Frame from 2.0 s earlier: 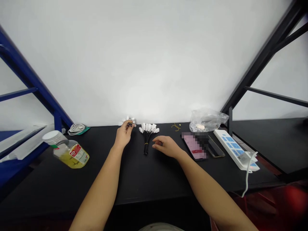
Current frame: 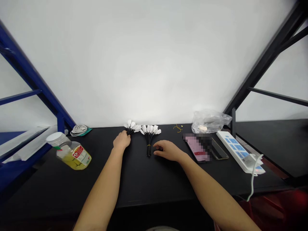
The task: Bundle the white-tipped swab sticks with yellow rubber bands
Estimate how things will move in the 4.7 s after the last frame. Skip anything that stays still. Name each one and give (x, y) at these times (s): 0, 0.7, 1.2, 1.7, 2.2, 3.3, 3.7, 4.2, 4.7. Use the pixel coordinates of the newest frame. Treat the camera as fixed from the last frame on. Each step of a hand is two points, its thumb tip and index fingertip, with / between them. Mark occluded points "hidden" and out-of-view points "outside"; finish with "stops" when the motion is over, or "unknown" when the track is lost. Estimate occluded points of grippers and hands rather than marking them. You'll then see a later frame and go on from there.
bundle of white-tipped black swab sticks: (129, 130) (124, 135) stops
yellow rubber band: (149, 146) (149, 146) (151, 146) (154, 145) hidden (159, 142) (160, 141) hidden hidden
left hand: (129, 135)/(127, 133) (148, 137)/(146, 133) (152, 140)/(151, 135) (149, 143)/(155, 139) (152, 145)/(156, 141) (159, 144)/(158, 142) stops
right hand: (155, 153)/(153, 148) (155, 153)/(153, 148) (155, 153)/(153, 148) (157, 148)/(154, 146) (156, 156)/(156, 146) (163, 140)/(160, 140) (157, 144)/(162, 141) (157, 141)/(165, 140) (159, 143)/(163, 141)

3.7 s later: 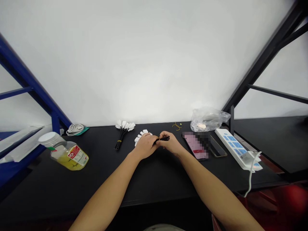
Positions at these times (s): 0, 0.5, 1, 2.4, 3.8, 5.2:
bundle of white-tipped black swab sticks: (151, 139) (151, 139) (150, 140) (148, 141) (146, 143) (142, 140)
yellow rubber band: (159, 139) hidden hidden hidden (163, 140) (170, 141)
left hand: (158, 143)/(158, 141) (160, 141)/(156, 143) (160, 143)/(158, 143) (162, 142)/(153, 145) (164, 144)/(161, 144) (153, 135)/(150, 137)
right hand: (156, 142)/(161, 139) (156, 139)/(164, 138) (158, 141)/(162, 139) (158, 139)/(162, 138) (162, 144)/(165, 140) (171, 140)/(173, 137)

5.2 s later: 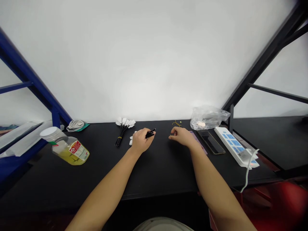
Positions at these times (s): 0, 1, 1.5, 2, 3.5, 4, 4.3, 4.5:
bundle of white-tipped black swab sticks: (123, 130) (123, 130) (123, 130) (123, 130) (148, 129) (149, 130) (136, 124) (130, 123)
bundle of white-tipped black swab sticks: (142, 137) (157, 131) stops
yellow rubber band: (120, 137) (120, 137) (120, 137) (120, 137) (150, 139) (150, 142) (148, 158) (161, 139)
left hand: (154, 132)/(150, 134) (164, 143)/(159, 140) (160, 147)/(158, 144) (160, 153)/(159, 137) (152, 125)/(153, 127) (155, 127)/(155, 130) (143, 125)/(142, 125) (134, 127)/(133, 124)
right hand: (170, 138)/(173, 135) (157, 136)/(152, 130) (162, 134)/(157, 125) (160, 137)/(156, 128) (153, 140)/(151, 142) (154, 145)/(154, 146) (153, 156)/(152, 156) (163, 141)/(164, 142)

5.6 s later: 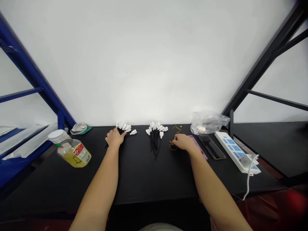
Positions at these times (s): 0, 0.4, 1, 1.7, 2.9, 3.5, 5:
bundle of white-tipped black swab sticks: (119, 132) (119, 133) (113, 135) (116, 135) stops
small bunch of white-tipped swab sticks: hidden hidden hidden hidden (156, 144) (164, 143) (165, 140)
left hand: (126, 132)/(117, 128) (124, 132)/(116, 130) (127, 130)/(120, 124) (146, 133)/(150, 128) (155, 137)/(160, 133) (144, 138)/(149, 134) (145, 142)/(153, 141)
right hand: (175, 141)/(176, 142) (164, 144)/(160, 143) (163, 148)/(158, 148) (159, 155)/(159, 154) (157, 138)/(159, 139) (163, 135)/(165, 138) (164, 134)/(164, 137)

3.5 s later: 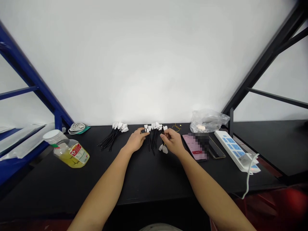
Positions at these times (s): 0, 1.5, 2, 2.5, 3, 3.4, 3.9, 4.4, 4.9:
left hand: (143, 137)/(149, 133) (145, 141)/(152, 140) (149, 136)/(153, 134) (157, 135)/(157, 136) (165, 153)/(161, 135) (165, 154)/(166, 146) (145, 139)/(153, 136) (146, 139)/(150, 139) (150, 145)/(153, 143)

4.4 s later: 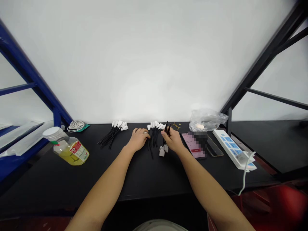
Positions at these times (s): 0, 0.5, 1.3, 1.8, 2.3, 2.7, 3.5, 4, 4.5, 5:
left hand: (145, 138)/(150, 138) (149, 143)/(153, 141) (153, 135)/(150, 135) (158, 139)/(157, 139) (150, 139)/(152, 139) (152, 131)/(152, 131) (151, 139)/(154, 139) (152, 140)/(153, 139) (151, 141)/(156, 141) (150, 134)/(153, 133)

